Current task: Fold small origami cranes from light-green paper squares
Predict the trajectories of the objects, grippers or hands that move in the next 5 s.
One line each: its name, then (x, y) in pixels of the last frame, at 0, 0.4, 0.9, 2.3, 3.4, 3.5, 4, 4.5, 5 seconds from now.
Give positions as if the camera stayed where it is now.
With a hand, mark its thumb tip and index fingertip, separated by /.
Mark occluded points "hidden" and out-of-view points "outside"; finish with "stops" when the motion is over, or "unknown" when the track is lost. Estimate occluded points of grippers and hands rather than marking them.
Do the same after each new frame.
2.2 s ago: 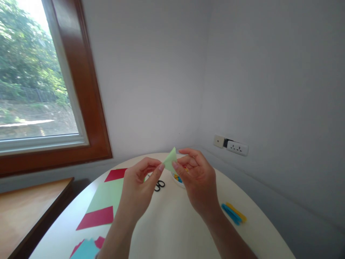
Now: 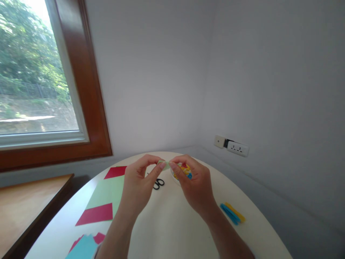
left hand: (166, 162)/(165, 165) (165, 162)/(168, 166) (164, 160)/(165, 163) (170, 167)/(169, 171) (166, 163)/(163, 157) (163, 161)/(161, 156) (161, 157)/(160, 154) (163, 159)/(161, 155) (164, 163)/(165, 160)
right hand: (171, 161)/(170, 167) (170, 162)/(168, 167) (173, 161)/(171, 166) (173, 160)/(171, 163) (171, 160)/(169, 157) (168, 163)/(168, 149) (164, 166)/(162, 154) (166, 165)/(163, 154) (171, 163)/(170, 155)

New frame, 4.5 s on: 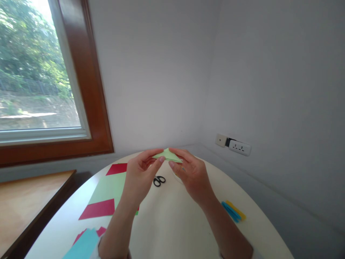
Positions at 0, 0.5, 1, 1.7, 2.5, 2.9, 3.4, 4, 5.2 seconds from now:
light-green folded paper: (168, 155) (170, 156) (172, 156) (174, 157) (177, 156) (177, 157) (178, 158) (182, 158) (182, 161)
left hand: (167, 155)/(164, 152) (167, 160)/(168, 157) (168, 161)/(171, 159) (165, 161)/(169, 162) (168, 162)/(167, 163) (170, 164)/(169, 165) (167, 163)/(168, 166) (166, 163)/(170, 164) (170, 164)/(175, 169)
right hand: (170, 161)/(166, 150) (174, 160)/(173, 152) (174, 162)/(172, 159) (174, 159)/(175, 160) (178, 157)/(177, 160) (178, 158)/(176, 162) (178, 158)/(176, 162) (182, 157)/(180, 161) (177, 160)/(176, 163)

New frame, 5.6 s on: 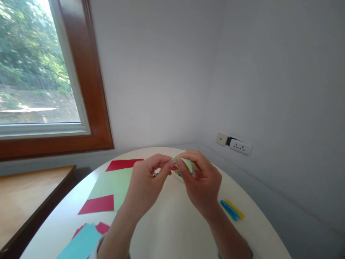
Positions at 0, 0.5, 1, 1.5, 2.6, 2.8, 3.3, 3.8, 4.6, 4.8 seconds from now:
light-green folded paper: (184, 160) (184, 160) (183, 161) (183, 160) (169, 152) (169, 153) (166, 157) (165, 154) (160, 161) (159, 162)
left hand: (172, 163)/(176, 168) (172, 162)/(174, 171) (173, 161)/(174, 169) (172, 163)/(178, 168) (160, 156)/(161, 164) (163, 158)/(161, 166) (163, 160)/(168, 157) (159, 159)/(165, 160) (164, 162)/(168, 163) (163, 162)/(166, 163)
right hand: (178, 159)/(177, 160) (178, 159)/(176, 160) (176, 159)/(175, 161) (179, 158)/(177, 159) (175, 158)/(171, 150) (178, 158)/(170, 154) (174, 160)/(169, 156) (171, 162)/(171, 159) (170, 160)/(171, 160) (171, 161)/(170, 162)

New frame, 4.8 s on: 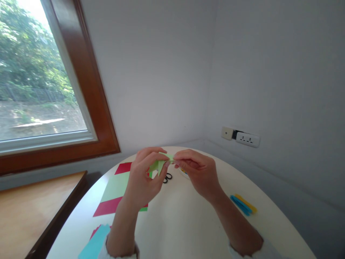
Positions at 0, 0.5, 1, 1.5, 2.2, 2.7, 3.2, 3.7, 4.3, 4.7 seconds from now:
left hand: (167, 161)/(170, 163) (167, 159)/(166, 163) (167, 159)/(164, 161) (168, 160)/(164, 162) (169, 160)/(163, 162) (169, 159)/(163, 162) (168, 159)/(162, 163) (167, 157)/(161, 161) (165, 155)/(158, 155) (169, 157)/(163, 156)
right hand: (174, 160)/(174, 162) (174, 159)/(172, 161) (172, 162)/(173, 165) (173, 163)/(177, 168) (172, 164)/(176, 168) (172, 165)/(176, 168) (172, 164)/(175, 169) (172, 163)/(173, 167) (174, 158)/(173, 157) (172, 160)/(174, 153)

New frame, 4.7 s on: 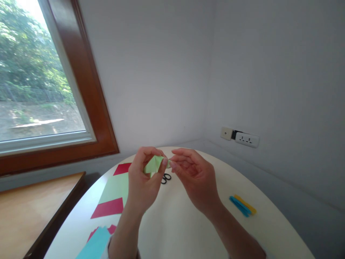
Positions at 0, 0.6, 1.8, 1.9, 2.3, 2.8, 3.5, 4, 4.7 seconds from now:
light-green folded paper: (156, 163) (168, 155) (177, 153) (176, 153) (174, 151) (172, 150) (173, 154) (174, 154) (175, 157)
left hand: (167, 158)/(161, 157) (165, 158)/(166, 159) (174, 160)/(170, 157) (173, 160)/(170, 156) (171, 159)/(168, 155) (167, 158)/(164, 154) (171, 160)/(173, 157) (171, 160)/(175, 163) (171, 160)/(172, 166)
right hand: (170, 161)/(172, 154) (178, 156)/(178, 153) (181, 158)/(175, 162) (180, 159)/(174, 162) (179, 161)/(170, 161) (178, 163)/(170, 164) (181, 154)/(178, 157) stops

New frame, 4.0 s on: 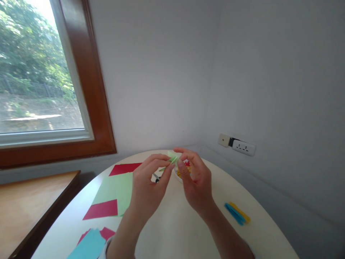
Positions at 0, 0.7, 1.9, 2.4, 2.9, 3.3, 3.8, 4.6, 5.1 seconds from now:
light-green folded paper: (174, 158) (174, 161) (172, 162) (174, 165) (175, 166) (176, 165) (176, 162) (174, 167) (172, 162)
left hand: (171, 163)/(174, 167) (170, 164)/(171, 170) (171, 163)/(169, 168) (171, 165)/(170, 172) (173, 165)/(172, 172) (173, 166)/(170, 167) (169, 163)/(165, 164) (171, 165)/(172, 167) (169, 161)/(169, 168)
right hand: (180, 160)/(177, 163) (180, 160)/(179, 163) (175, 161)/(176, 164) (175, 160)/(176, 160) (177, 160)/(179, 164) (180, 158)/(181, 162) (177, 158)/(175, 164) (168, 165)/(169, 176) (171, 163)/(172, 174)

